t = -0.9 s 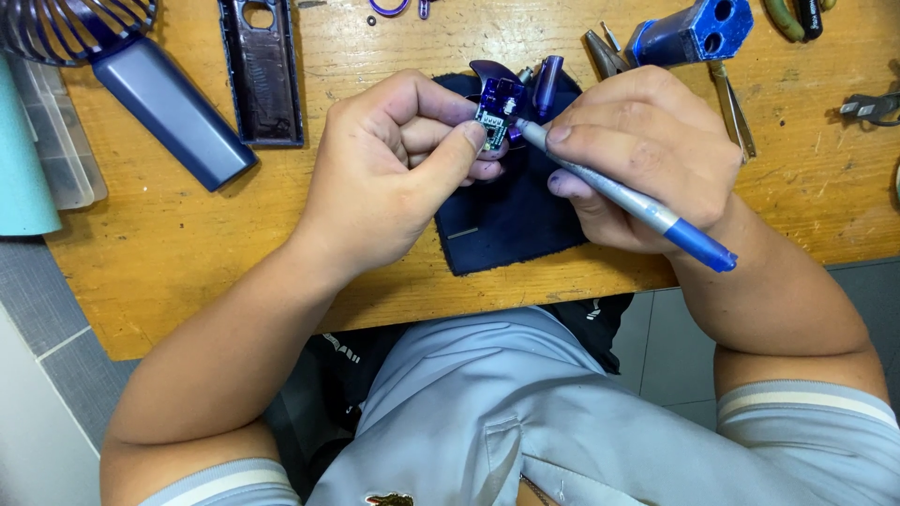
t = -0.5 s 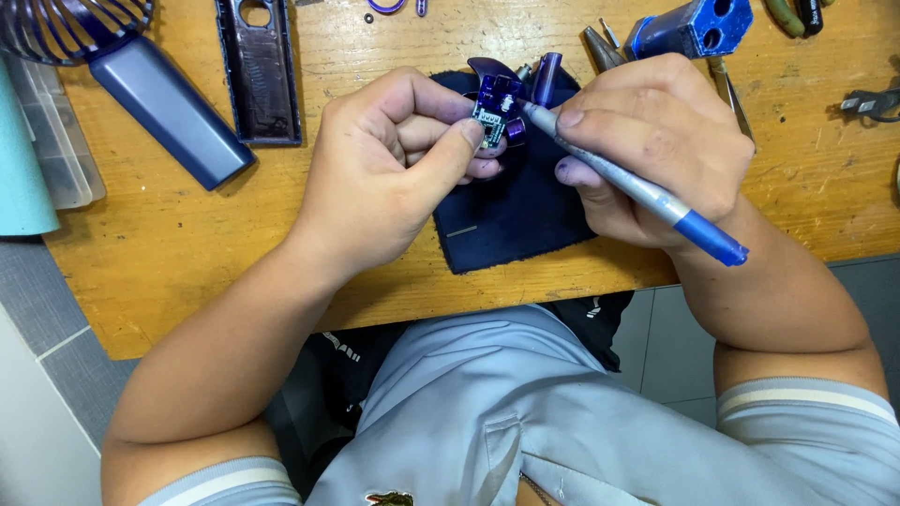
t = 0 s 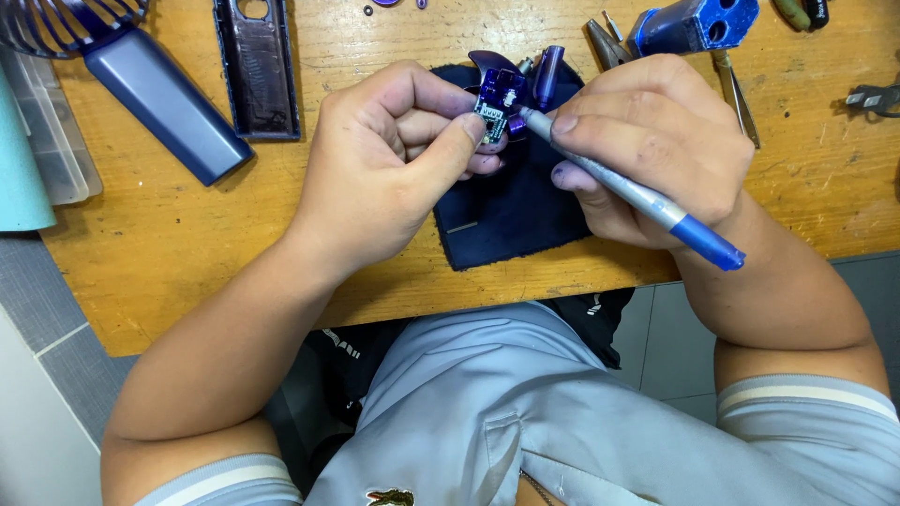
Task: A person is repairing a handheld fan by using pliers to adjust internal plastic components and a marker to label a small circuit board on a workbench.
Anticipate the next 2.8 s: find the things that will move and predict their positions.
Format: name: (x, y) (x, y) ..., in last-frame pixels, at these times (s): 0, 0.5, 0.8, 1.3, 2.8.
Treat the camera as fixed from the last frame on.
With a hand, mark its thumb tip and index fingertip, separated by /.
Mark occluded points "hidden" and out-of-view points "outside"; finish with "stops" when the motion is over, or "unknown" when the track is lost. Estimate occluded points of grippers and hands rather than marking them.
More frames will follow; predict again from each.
silver and blue marker: (631, 188) (630, 200) (627, 202) (626, 203) (619, 206)
right hand: (558, 173)/(553, 134) (558, 179)/(550, 146) (552, 184)/(549, 149) (554, 186)/(545, 152) (547, 191)/(539, 159)

